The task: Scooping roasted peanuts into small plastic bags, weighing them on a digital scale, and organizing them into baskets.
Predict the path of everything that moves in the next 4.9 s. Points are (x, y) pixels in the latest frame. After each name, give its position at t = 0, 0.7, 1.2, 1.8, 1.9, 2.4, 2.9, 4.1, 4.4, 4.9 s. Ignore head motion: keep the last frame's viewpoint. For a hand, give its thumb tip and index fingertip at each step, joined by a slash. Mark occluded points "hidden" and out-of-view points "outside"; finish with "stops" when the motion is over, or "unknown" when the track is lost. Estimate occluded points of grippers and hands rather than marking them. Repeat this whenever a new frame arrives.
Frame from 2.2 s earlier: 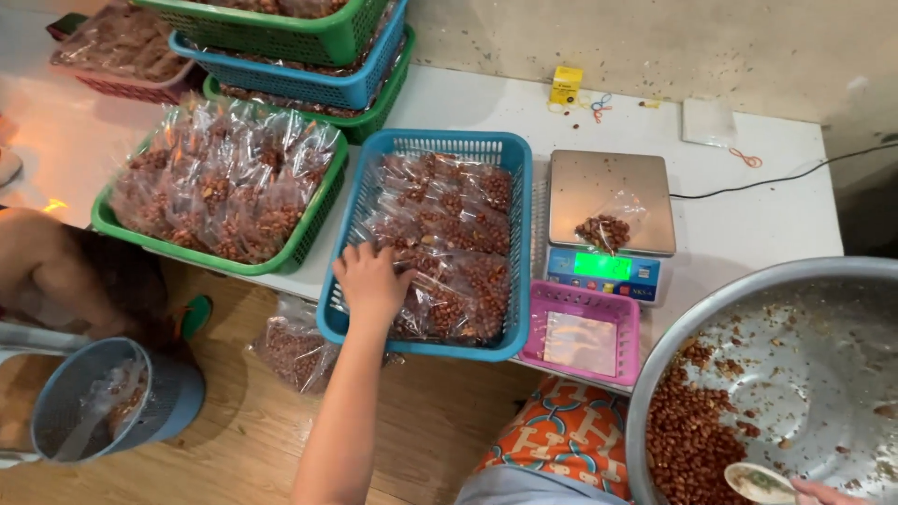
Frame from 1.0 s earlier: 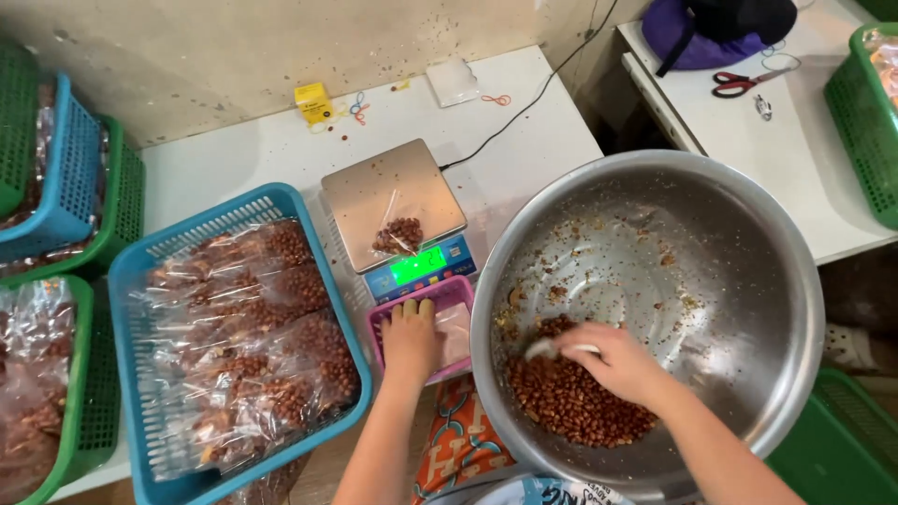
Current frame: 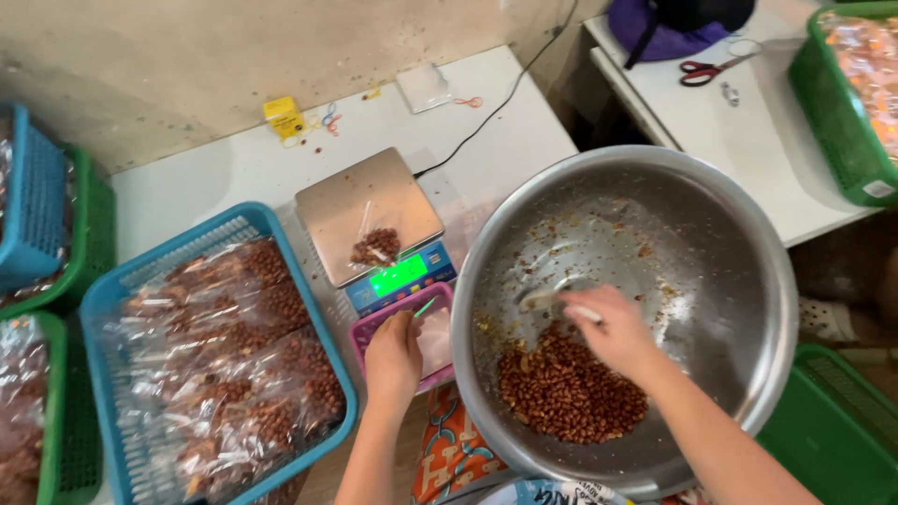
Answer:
white plastic spoon: (558, 304) (628, 303) (664, 289) (625, 323) (595, 344) (622, 375) (639, 378) (670, 368) (662, 374) (678, 369)
small clear bag of peanuts: (424, 311) (414, 306) (428, 320) (431, 314) (432, 317) (422, 309) (560, 379) (593, 388) (602, 387) (609, 393)
left hand: (416, 322)/(417, 326) (408, 325)/(417, 322) (424, 334)/(428, 330) (428, 331)/(431, 327) (430, 333)/(433, 328) (420, 330)/(419, 327) (562, 398)/(549, 367) (589, 392)/(582, 381) (598, 401)/(591, 376) (617, 396)/(617, 378)
right hand: (565, 317)/(552, 312) (645, 309)/(624, 313) (672, 305)/(657, 298) (634, 336)/(619, 339) (619, 346)/(606, 352) (622, 367)/(610, 383) (670, 363)/(649, 364) (708, 355)/(684, 354) (694, 364)/(673, 356) (699, 406)/(694, 388)

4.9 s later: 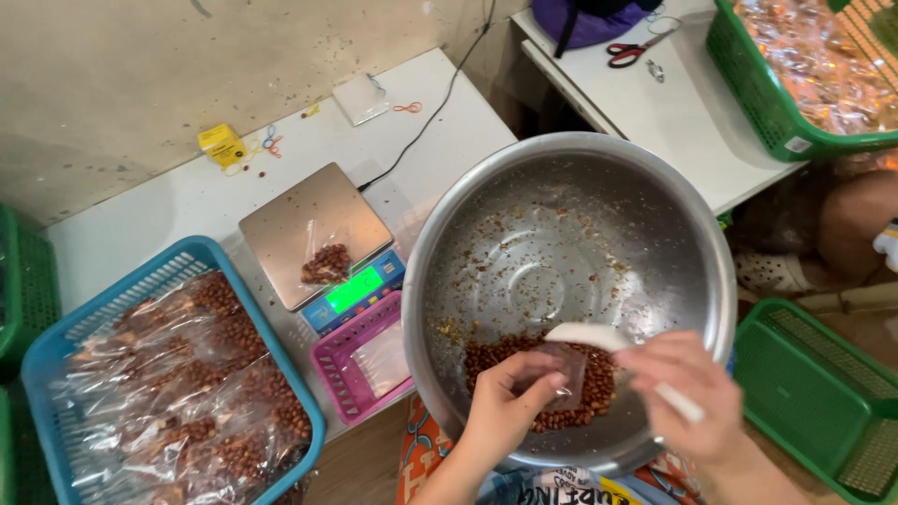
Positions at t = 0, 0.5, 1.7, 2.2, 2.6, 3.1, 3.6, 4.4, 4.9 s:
white plastic spoon: (612, 348) (602, 348) (586, 420) (585, 417) (588, 416) (597, 407) (598, 404) (564, 374) (562, 378)
small clear bag of peanuts: (327, 258) (327, 258) (545, 386) (542, 388) (539, 388) (540, 389) (558, 403) (321, 265) (321, 265)
small clear bag of peanuts: (561, 379) (317, 238) (326, 257) (326, 257) (326, 257) (326, 257) (326, 257) (277, 226) (329, 261)
left hand: (560, 382)/(561, 365) (317, 249)/(331, 250) (550, 391)/(561, 361) (546, 383)/(559, 364) (531, 370)/(555, 374) (524, 369)/(552, 368) (555, 390)/(563, 388) (262, 217)/(259, 205) (324, 284)/(303, 268)
right hand: (635, 381)/(625, 364) (633, 369)/(621, 345) (588, 411)/(560, 391) (584, 412)/(557, 387) (585, 410)/(560, 390) (594, 399)/(571, 367) (591, 400)/(565, 352) (569, 377)/(562, 362) (571, 365)/(565, 372)

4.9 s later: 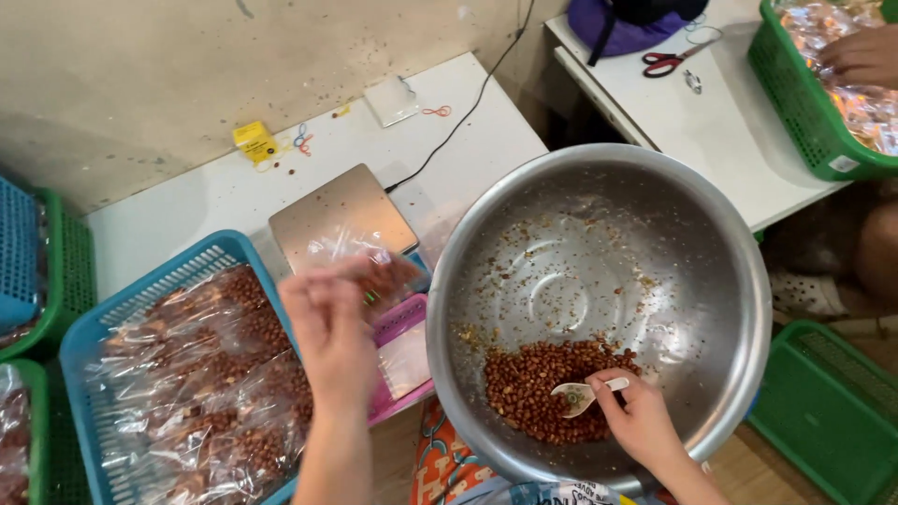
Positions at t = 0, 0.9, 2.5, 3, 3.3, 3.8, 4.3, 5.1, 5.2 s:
white plastic spoon: (585, 394) (637, 373) hidden hidden hidden (536, 370) (603, 351) (586, 374) (591, 373)
small clear bag of peanuts: (349, 267) (349, 267) (117, 417) (186, 438) (190, 432) hidden hidden hidden hidden
small clear bag of peanuts: (362, 267) (571, 391) (329, 251) stops
small clear bag of peanuts: hidden hidden hidden hidden hidden hidden hidden (394, 338) (459, 360)
left hand: (356, 289)/(337, 274) (564, 418)/(570, 371) (100, 434)/(116, 412) (212, 430)/(186, 426) (230, 414)/(196, 421) (391, 356)/(395, 346) (393, 335)/(390, 326) (396, 346)/(405, 343) (466, 364)/(462, 357)
right hand: (595, 382)/(588, 388) (656, 395)/(649, 372) unknown

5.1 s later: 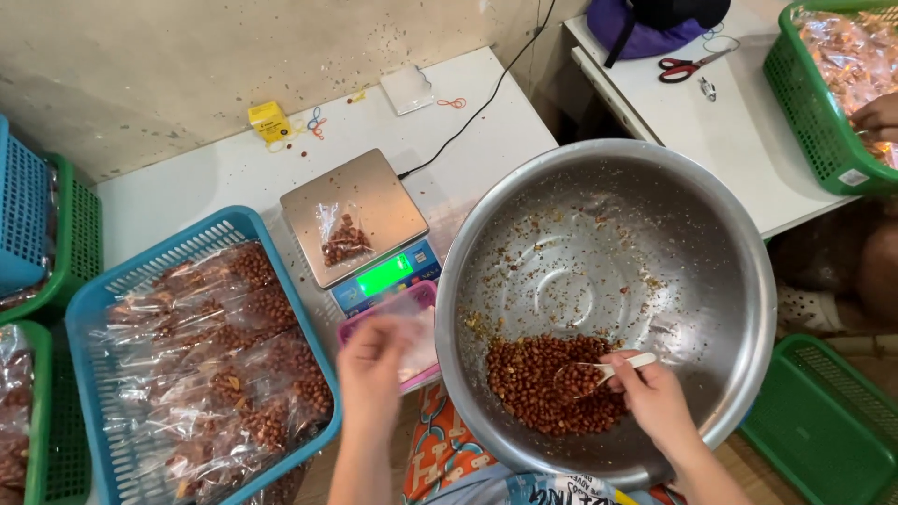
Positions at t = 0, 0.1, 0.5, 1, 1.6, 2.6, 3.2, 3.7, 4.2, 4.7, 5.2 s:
white plastic spoon: (595, 375) (601, 373) (659, 368) (642, 372) (625, 375) (576, 379) (579, 384) (594, 377) (631, 358) (626, 355) (611, 364)
small clear bag of peanuts: (342, 236) (342, 236) (342, 236) (342, 236) (342, 236) (330, 184) (502, 320) (515, 338) (571, 377) (348, 218) (348, 231)
small clear bag of peanuts: (407, 325) (474, 350) (576, 383) (588, 385) (588, 390) (349, 227) (349, 227) (349, 227) (349, 227) (349, 227) (281, 169)
left hand: (409, 333)/(419, 330) (480, 355)/(477, 348) (562, 391)/(557, 369) (569, 395)/(564, 376) (603, 404)/(605, 376) (311, 187)/(263, 160) (509, 341)/(496, 290) (532, 372)/(511, 300) (576, 409)/(568, 346) (344, 211)/(343, 235) (282, 175)/(279, 163)
right hand: (617, 363)/(602, 360) (627, 364)/(610, 360) (690, 360)/(667, 355) (663, 364)/(639, 361) (646, 401)/(640, 385) (591, 381)/(582, 373) (594, 381)/(588, 374) (614, 375)/(603, 370) (644, 384)/(642, 365) (652, 370)/(647, 354) (631, 376)/(627, 359)

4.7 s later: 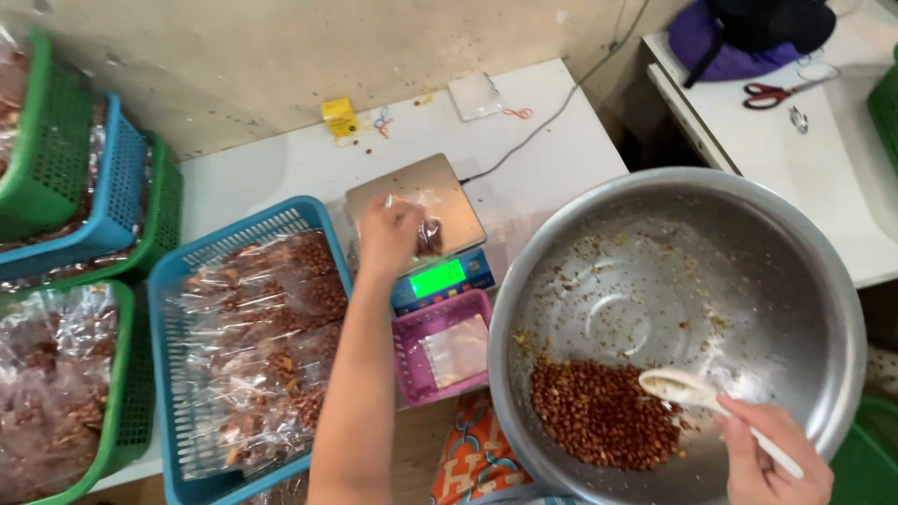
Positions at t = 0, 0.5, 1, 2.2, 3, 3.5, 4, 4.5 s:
white plastic spoon: (699, 398) (679, 405) (673, 437) (648, 442) (651, 453) (658, 435) (667, 447) (656, 451)
small clear bag of peanuts: (415, 219) (414, 232) (414, 232) (414, 232) (414, 232) (414, 232) (414, 232) (364, 163)
small clear bag of peanuts: (428, 238) (373, 169) (622, 388) (626, 410) (612, 423) (607, 423) (459, 267) (420, 243)
left hand: (414, 212)/(410, 236) (364, 172)/(363, 161) (586, 338)/(592, 351) (617, 408)/(636, 408) (616, 398)/(631, 396) (611, 402)/(626, 405) (465, 253)/(472, 257) (381, 170)/(370, 156)
right hand: (729, 419)/(723, 400) (702, 421)/(697, 402) (689, 437)/(681, 420) (642, 431)/(625, 404) (644, 436)/(623, 402) (658, 422)/(644, 382) (664, 428)/(657, 385) (646, 427)/(640, 399)

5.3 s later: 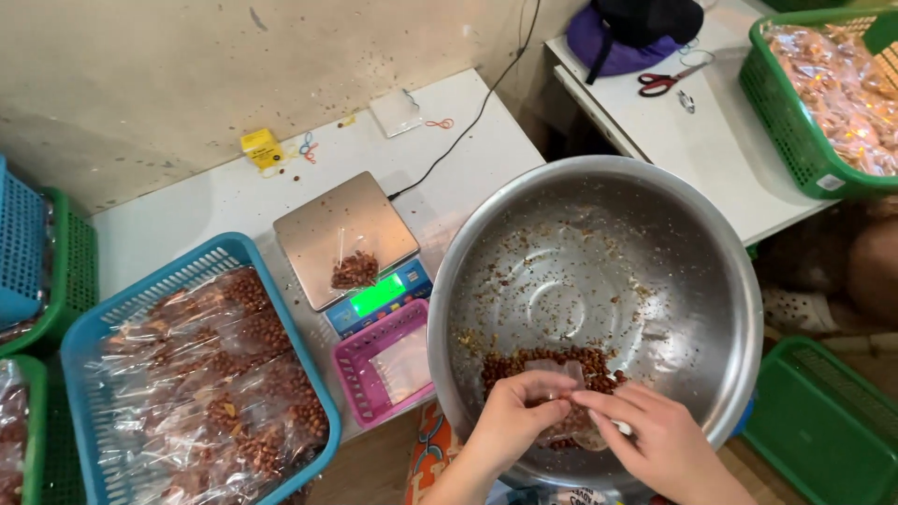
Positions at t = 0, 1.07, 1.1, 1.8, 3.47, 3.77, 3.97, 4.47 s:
white plastic spoon: (600, 432) (599, 442) (598, 445) (600, 442) hidden (587, 364) (562, 388) (583, 342)
small clear bag of peanuts: (564, 404) (562, 402) (562, 402) (558, 417) (206, 428) (200, 424) hidden hidden
left hand: (569, 401)/(574, 382) (558, 384)/(571, 394) (561, 389)/(571, 394) (553, 373)/(573, 400) (238, 425)/(223, 416) (236, 430)/(212, 399) (237, 421)/(230, 404) (402, 362)/(385, 337)

